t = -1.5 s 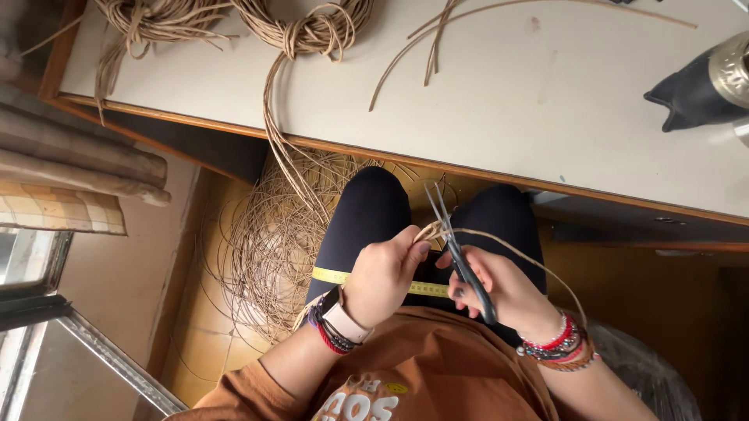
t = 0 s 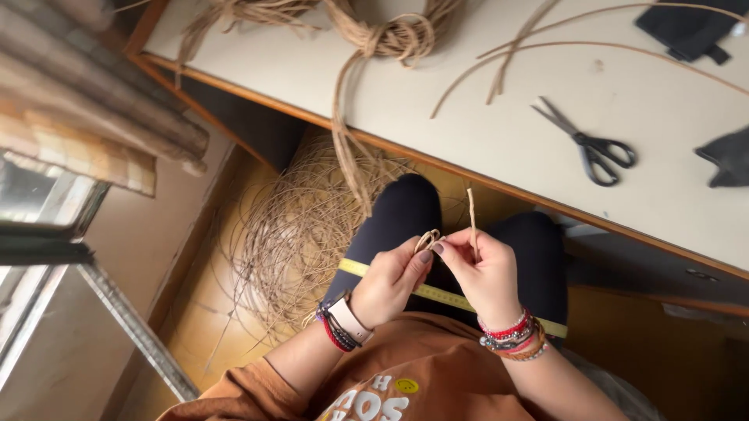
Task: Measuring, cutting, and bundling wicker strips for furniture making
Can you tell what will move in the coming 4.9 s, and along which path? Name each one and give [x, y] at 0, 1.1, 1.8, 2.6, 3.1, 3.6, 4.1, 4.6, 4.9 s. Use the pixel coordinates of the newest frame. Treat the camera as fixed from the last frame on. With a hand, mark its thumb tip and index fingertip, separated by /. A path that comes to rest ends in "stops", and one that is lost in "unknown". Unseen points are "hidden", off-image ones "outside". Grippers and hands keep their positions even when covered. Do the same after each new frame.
long tan wicker strands: [431, 239] [311, 204] [327, 246] [382, 252] [359, 225] [425, 259] [455, 273] [422, 234] [387, 243]
left hand: [430, 251]/[427, 275] [315, 226]/[316, 232] [348, 236]/[370, 253] [376, 246]/[402, 231] [272, 204]/[301, 193] [313, 213]/[235, 185] [419, 273]/[414, 279] [319, 238]/[322, 232] [376, 251]/[379, 255]
right hand: [438, 244]/[441, 244] [402, 224]/[401, 248] [387, 229]/[374, 239] [402, 259]/[398, 280] [455, 241]/[444, 249] [487, 273]/[480, 276] [523, 262]/[516, 244] [521, 228]/[525, 208] [440, 256]/[433, 222]

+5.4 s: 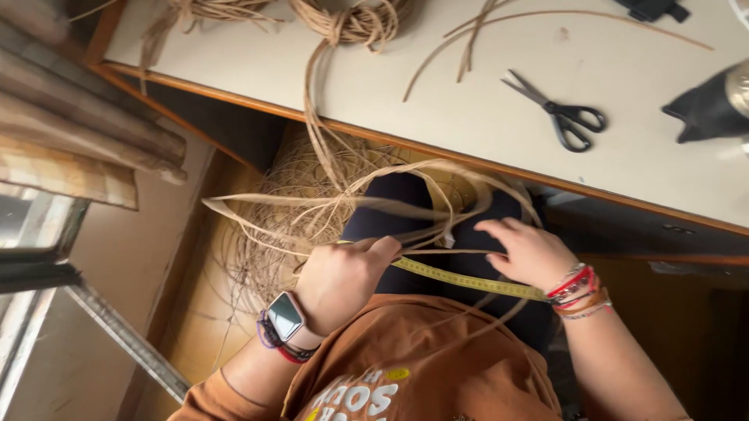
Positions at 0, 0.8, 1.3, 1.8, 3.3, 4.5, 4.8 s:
long tan wicker strands: [415, 248] [467, 195] [493, 221] [514, 289] [524, 305] [486, 262] [483, 291]
left hand: [386, 253]/[386, 258] [442, 306]/[444, 302] [450, 277]/[451, 278] [489, 283]/[480, 289] [530, 314]/[514, 303] [404, 245]/[392, 245] [471, 298]/[468, 244]
right hand: [491, 258]/[479, 227] [453, 231]/[453, 177] [557, 264]/[557, 267] [595, 307]/[602, 296] [528, 312]/[533, 318] [590, 300]/[576, 302] [530, 299]/[518, 301]

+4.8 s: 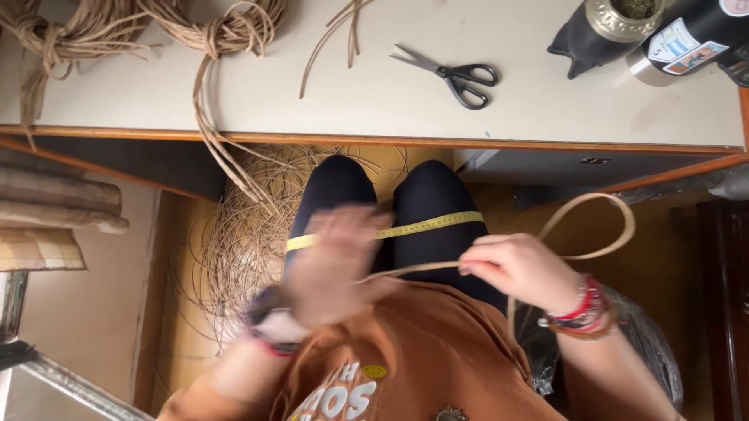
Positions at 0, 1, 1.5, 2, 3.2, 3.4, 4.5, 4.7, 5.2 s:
long tan wicker strands: [421, 267] [433, 261] [429, 242] [431, 231] [411, 230] [407, 254] [411, 236] [410, 234] [428, 239]
left hand: [398, 277]/[385, 225] [388, 259]/[385, 265] [362, 245]/[363, 248] [339, 234]/[341, 237] [294, 238]/[288, 240] [354, 271]/[336, 214] [305, 256]/[314, 251] [278, 253]/[285, 249] [363, 272]/[372, 260]
right hand: [465, 263]/[457, 268] [494, 240]/[491, 216] [515, 243]/[507, 241] [527, 236]/[511, 231] [542, 233]/[556, 251] [480, 254]/[486, 262] [507, 239]/[507, 251] [533, 237]/[530, 254] [502, 243]/[496, 247]

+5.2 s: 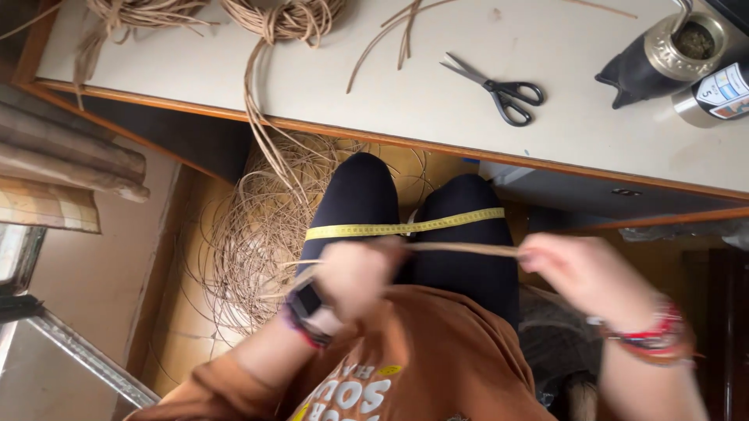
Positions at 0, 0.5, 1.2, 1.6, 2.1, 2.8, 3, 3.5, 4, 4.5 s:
long tan wicker strands: [456, 247] [453, 271] [432, 266] [452, 243] [457, 272] [475, 256] [487, 261] [483, 253] [489, 263] [482, 290]
left hand: [387, 271]/[397, 261] [466, 282]/[447, 266] [366, 274]/[352, 222] [341, 248]/[336, 250] [452, 281]/[430, 283] [448, 269]/[440, 271] [464, 277]/[451, 278] [419, 269]/[412, 273] [378, 250]/[392, 254] [488, 304]/[477, 288]
right hand: [531, 260]/[523, 264] [461, 273]/[476, 282] [514, 270]/[508, 275] [570, 261]/[559, 264] [471, 274]/[478, 284] [484, 275]/[505, 239] [493, 272]/[501, 247] [597, 299]/[611, 252] [584, 289]/[574, 284] [490, 291]/[485, 292]

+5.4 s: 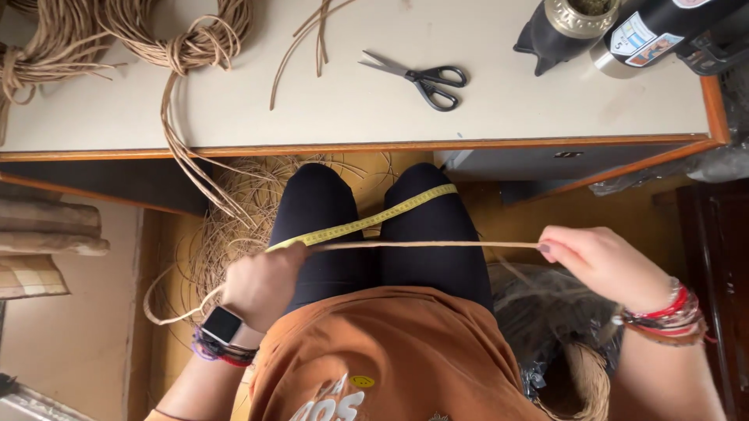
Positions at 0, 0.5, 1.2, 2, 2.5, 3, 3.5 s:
long tan wicker strands: [421, 243] [441, 276] [430, 270] [441, 266] [444, 239] [410, 235] [435, 253]
left hand: [294, 263]/[300, 256] [413, 286]/[411, 291] [438, 315]/[425, 236] [448, 289]/[435, 257] [356, 256]/[356, 263] [289, 240]/[292, 237] [451, 272]/[433, 261]
right hand: [545, 248]/[557, 262] [461, 275]/[468, 283] [436, 274]/[455, 278] [449, 273]/[440, 279] [549, 237]/[549, 254] [543, 240]/[523, 247] [445, 265]/[452, 273]

